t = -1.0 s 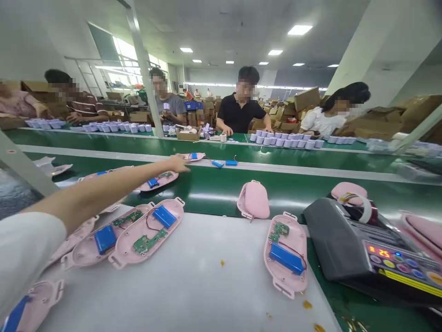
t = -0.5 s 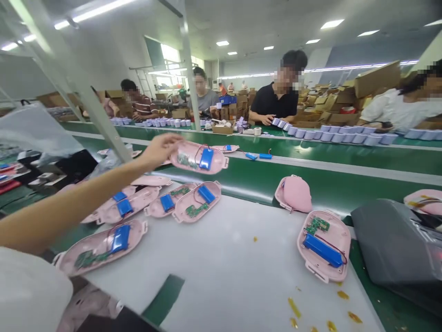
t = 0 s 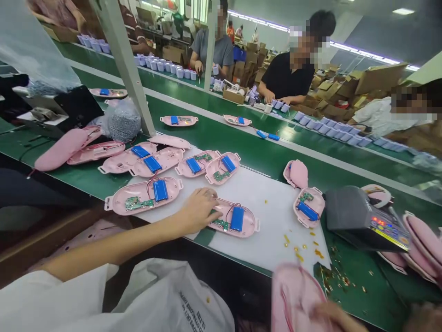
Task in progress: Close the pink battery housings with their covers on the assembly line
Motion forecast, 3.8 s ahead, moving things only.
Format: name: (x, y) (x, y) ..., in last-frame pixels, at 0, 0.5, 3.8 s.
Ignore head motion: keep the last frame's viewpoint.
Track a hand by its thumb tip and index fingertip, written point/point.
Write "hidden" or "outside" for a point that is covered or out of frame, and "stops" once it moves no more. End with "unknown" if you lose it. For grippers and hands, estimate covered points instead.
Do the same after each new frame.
pink housing base with battery: (231, 219) (229, 219) (346, 257)
pink housing cover: (297, 300) (257, 214) (224, 198)
left hand: (219, 210)/(218, 208) (210, 192)/(211, 197) (224, 193)/(217, 188)
right hand: (298, 276)/(291, 278) (251, 199)/(242, 191) (374, 238)/(375, 246)

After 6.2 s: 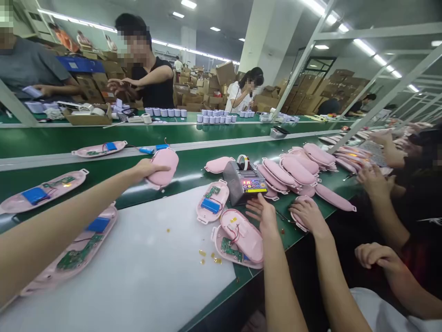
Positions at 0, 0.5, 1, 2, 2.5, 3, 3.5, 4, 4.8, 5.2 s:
pink housing base with battery: (233, 248) (233, 248) (207, 282) (131, 318) (134, 319) (133, 321) (134, 318) (145, 309) (151, 315) (151, 315)
pink housing cover: (242, 234) (242, 234) (222, 256) (151, 284) (151, 284) (150, 286) (151, 284) (152, 284) (131, 295) (135, 292)
closed pink housing: (162, 168) (178, 173) stops
left hand: (173, 160)/(164, 168) (219, 231)/(217, 218) (198, 260)/(206, 266) (101, 318)/(119, 298) (100, 321)/(120, 302) (97, 318)/(117, 301) (96, 315)/(112, 301) (90, 303)/(100, 302) (101, 301)/(110, 296) (109, 289)/(113, 279)
right hand: (294, 199)/(295, 208) (258, 207)/(257, 212) (226, 231)/(227, 233) unknown

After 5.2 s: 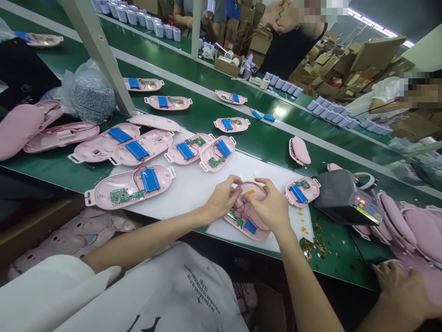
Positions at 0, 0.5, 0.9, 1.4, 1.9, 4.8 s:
pink housing cover: (253, 203) (255, 198) (248, 196) (245, 194) (248, 196) (305, 153)
pink housing base with battery: (231, 124) (231, 124) (231, 124) (231, 124) (231, 124) (236, 218)
left hand: (240, 189)/(241, 185) (243, 199)/(247, 190) (239, 191)/(240, 190) (239, 188)/(237, 189) (236, 190)/(235, 188) (233, 200)/(231, 202)
right hand: (248, 194)/(254, 182) (258, 191)/(257, 178) (245, 189)/(247, 178) (241, 187)/(239, 189) (246, 183)/(250, 181) unknown

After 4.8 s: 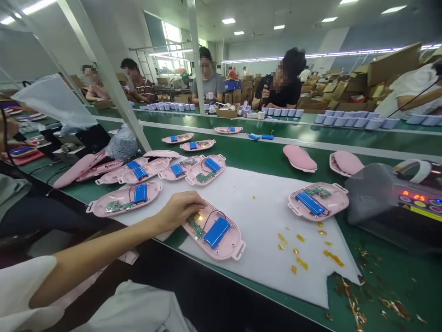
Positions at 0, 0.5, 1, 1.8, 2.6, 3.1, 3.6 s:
pink housing base with battery: (213, 231) (203, 225) (191, 230) (200, 230) stops
pink housing cover: hidden hidden (218, 216) (202, 206) (209, 200) (210, 201) (201, 204)
left hand: (203, 205)/(205, 210) (197, 199)/(200, 202) (189, 203)/(197, 208) (193, 199)/(196, 194) (198, 192)/(203, 190) (196, 193)/(204, 190) (192, 197)/(203, 190)

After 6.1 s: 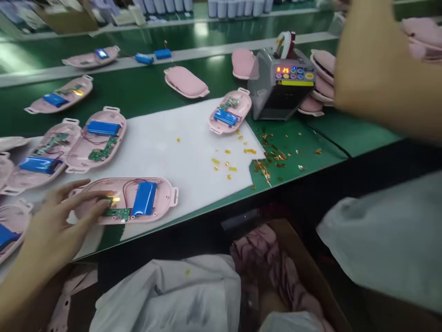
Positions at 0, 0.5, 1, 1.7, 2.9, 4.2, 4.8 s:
pink housing base with battery: (124, 200) (137, 207) (123, 211) (120, 214) stops
pink housing cover: hidden hidden (200, 217) (115, 176) (111, 179) stops
left hand: (100, 202)/(108, 196) (60, 202)/(76, 198) (53, 204)/(73, 201) (48, 191)/(51, 175) (73, 183)/(89, 166) (68, 195)/(79, 171) (66, 197)/(76, 175)

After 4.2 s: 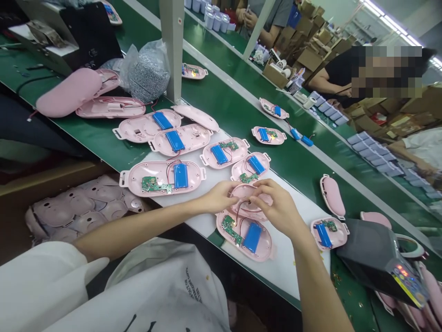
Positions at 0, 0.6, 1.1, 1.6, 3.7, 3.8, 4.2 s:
pink housing cover: (251, 200) (249, 200) (247, 200) (254, 207) (320, 180) stops
pink housing base with battery: (269, 136) (269, 136) (269, 136) (269, 136) (242, 214) (238, 216) (236, 223)
left hand: (240, 199)/(252, 191) (239, 200)/(252, 194) (236, 201)/(247, 196) (249, 202)/(251, 197) (247, 211)/(250, 208) (248, 208)/(249, 206) (244, 202)/(246, 201)

